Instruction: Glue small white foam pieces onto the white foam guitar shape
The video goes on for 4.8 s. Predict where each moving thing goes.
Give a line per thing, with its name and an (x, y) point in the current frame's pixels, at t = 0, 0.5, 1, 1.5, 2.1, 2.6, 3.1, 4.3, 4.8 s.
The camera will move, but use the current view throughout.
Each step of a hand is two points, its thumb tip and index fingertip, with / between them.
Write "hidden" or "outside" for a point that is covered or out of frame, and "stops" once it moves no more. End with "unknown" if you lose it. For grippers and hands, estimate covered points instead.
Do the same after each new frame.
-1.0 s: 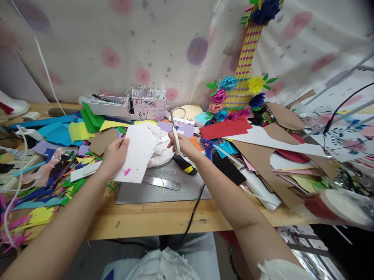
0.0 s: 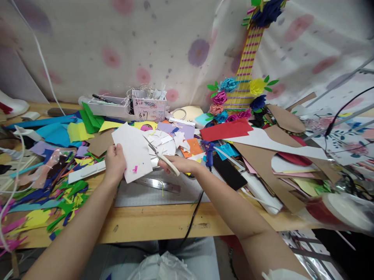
white foam sheet with pink mark: (132, 151) (138, 153) (140, 150) (139, 151) (142, 157) (131, 157) (135, 157) (142, 160) (148, 158)
white-handled scissors: (161, 156) (160, 155) (162, 152) (166, 155) (169, 136) (190, 128) (167, 154) (164, 150) (173, 150)
right hand: (155, 166)/(163, 168) (153, 160)/(165, 166) (154, 156)/(164, 163) (161, 159)/(171, 168) (156, 147)/(164, 143) (184, 138)/(189, 135) (162, 164)/(168, 165) (156, 153)/(166, 161) (165, 153)/(176, 161)

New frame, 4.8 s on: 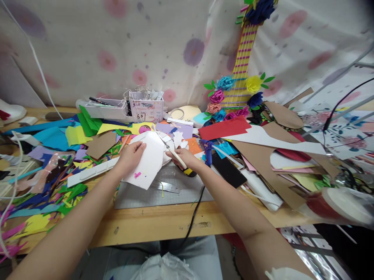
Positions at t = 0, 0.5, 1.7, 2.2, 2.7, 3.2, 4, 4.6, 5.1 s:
white foam sheet with pink mark: (147, 159) (138, 162) (129, 164) (121, 163) (123, 159) (120, 160) (118, 173) (140, 166) (147, 163)
white-handled scissors: (171, 151) hidden (187, 129) (185, 145) (182, 149) (185, 145) (181, 142) (172, 159) (176, 157)
left hand: (145, 144)/(145, 151) (140, 146)/(139, 150) (124, 149)/(126, 152) (113, 151)/(116, 152) (110, 151)/(114, 147) (109, 151)/(111, 148) (123, 155)/(125, 153) (140, 151)/(140, 154) (149, 147)/(147, 151)

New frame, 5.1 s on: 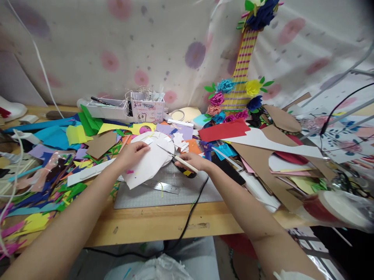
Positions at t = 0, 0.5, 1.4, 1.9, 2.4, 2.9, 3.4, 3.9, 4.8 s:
white foam sheet with pink mark: (147, 163) (155, 158) (154, 155) (153, 153) (152, 155) (158, 154) (169, 153) (168, 155) (163, 171)
white-handled scissors: (176, 158) (182, 154) (189, 150) (177, 150) (176, 151) (181, 151) (188, 153) (191, 152) (173, 140)
right hand: (173, 164)/(183, 166) (178, 160)/(185, 163) (185, 155)/(188, 159) (170, 156)/(177, 159) (170, 156)/(181, 161) (174, 155)/(184, 160) (182, 155)/(192, 163) (187, 153)/(194, 161) (161, 151)/(169, 151)

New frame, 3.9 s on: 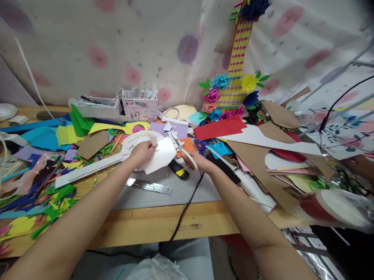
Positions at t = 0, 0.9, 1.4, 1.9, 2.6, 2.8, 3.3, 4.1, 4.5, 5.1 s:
white foam sheet with pink mark: (161, 155) (155, 171) (156, 171) (95, 155) (133, 160) (135, 160) (138, 153) (139, 155) (146, 154) (155, 149)
white-handled scissors: (183, 152) (164, 140) (162, 140) (178, 141) (165, 160) (164, 159) (167, 156) (166, 157) (171, 155) (177, 154)
left hand: (156, 144)/(156, 148) (157, 159)/(156, 158) (156, 160)/(155, 161) (86, 146)/(87, 148) (130, 147)/(130, 148) (133, 148)/(133, 149) (129, 145)/(126, 145) (135, 151)/(129, 148) (143, 152)/(136, 148) (153, 144)/(149, 141)
right hand: (179, 153)/(187, 161) (150, 151)/(160, 151) (151, 150)/(161, 150) (172, 150)/(177, 148) (162, 173)/(169, 169) (161, 172)/(169, 170) (162, 163)/(174, 165) (160, 163)/(172, 165) (166, 161)/(175, 164) (171, 155)/(181, 164)

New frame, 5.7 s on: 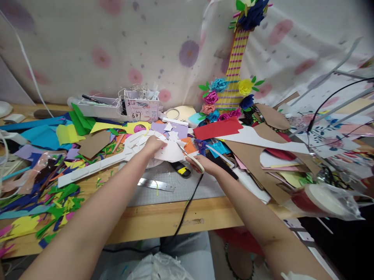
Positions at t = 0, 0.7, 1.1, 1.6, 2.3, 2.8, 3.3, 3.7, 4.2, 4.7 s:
white foam sheet with pink mark: (169, 151) (157, 147) (159, 147) (159, 147) (164, 145) (165, 145) (165, 145) (157, 144) (152, 152) (141, 151)
white-handled scissors: (188, 156) (185, 152) (180, 152) (179, 152) (182, 150) (182, 150) (185, 153) (187, 150) (179, 142) (177, 133)
left hand: (168, 146)/(161, 140) (150, 144)/(145, 142) (152, 144)/(148, 142) (153, 144)/(148, 143) (159, 144)/(155, 143) (161, 143)/(158, 142) (161, 142)/(155, 139) (153, 140)/(147, 137) (152, 146)/(147, 142) (142, 145)/(136, 140)
right hand: (184, 157)/(194, 166) (180, 153)/(183, 162) (174, 158)/(181, 163) (172, 156)/(183, 163) (175, 152)/(185, 163) (176, 151)/(184, 163) (180, 153)/(188, 164) (180, 150)/(186, 161) (170, 154)/(176, 150) (173, 144)/(178, 140)

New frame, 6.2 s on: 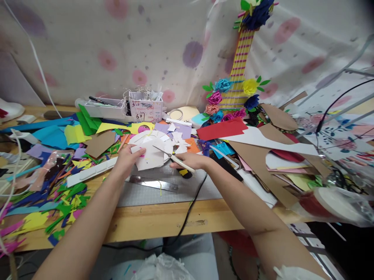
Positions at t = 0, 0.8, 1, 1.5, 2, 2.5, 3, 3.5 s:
white foam sheet with pink mark: (150, 156) (155, 158) (157, 157) (163, 151) (161, 145) (161, 147) (164, 146) (166, 147)
white-handled scissors: (172, 157) (173, 158) (175, 157) (180, 151) (179, 155) (178, 154) (179, 152) (180, 150)
left hand: (148, 149)/(141, 147) (154, 152)/(148, 148) (156, 150)/(149, 148) (163, 146)/(157, 144) (154, 140)/(150, 138) (155, 141)/(152, 140) (160, 140)/(158, 140) (163, 140)/(158, 140)
right hand: (167, 170)/(176, 167) (167, 164)/(179, 170) (169, 163)/(181, 168) (174, 155)/(183, 163) (173, 160)/(181, 165) (170, 159)/(182, 166) (171, 155)/(181, 164) (171, 153)/(180, 163)

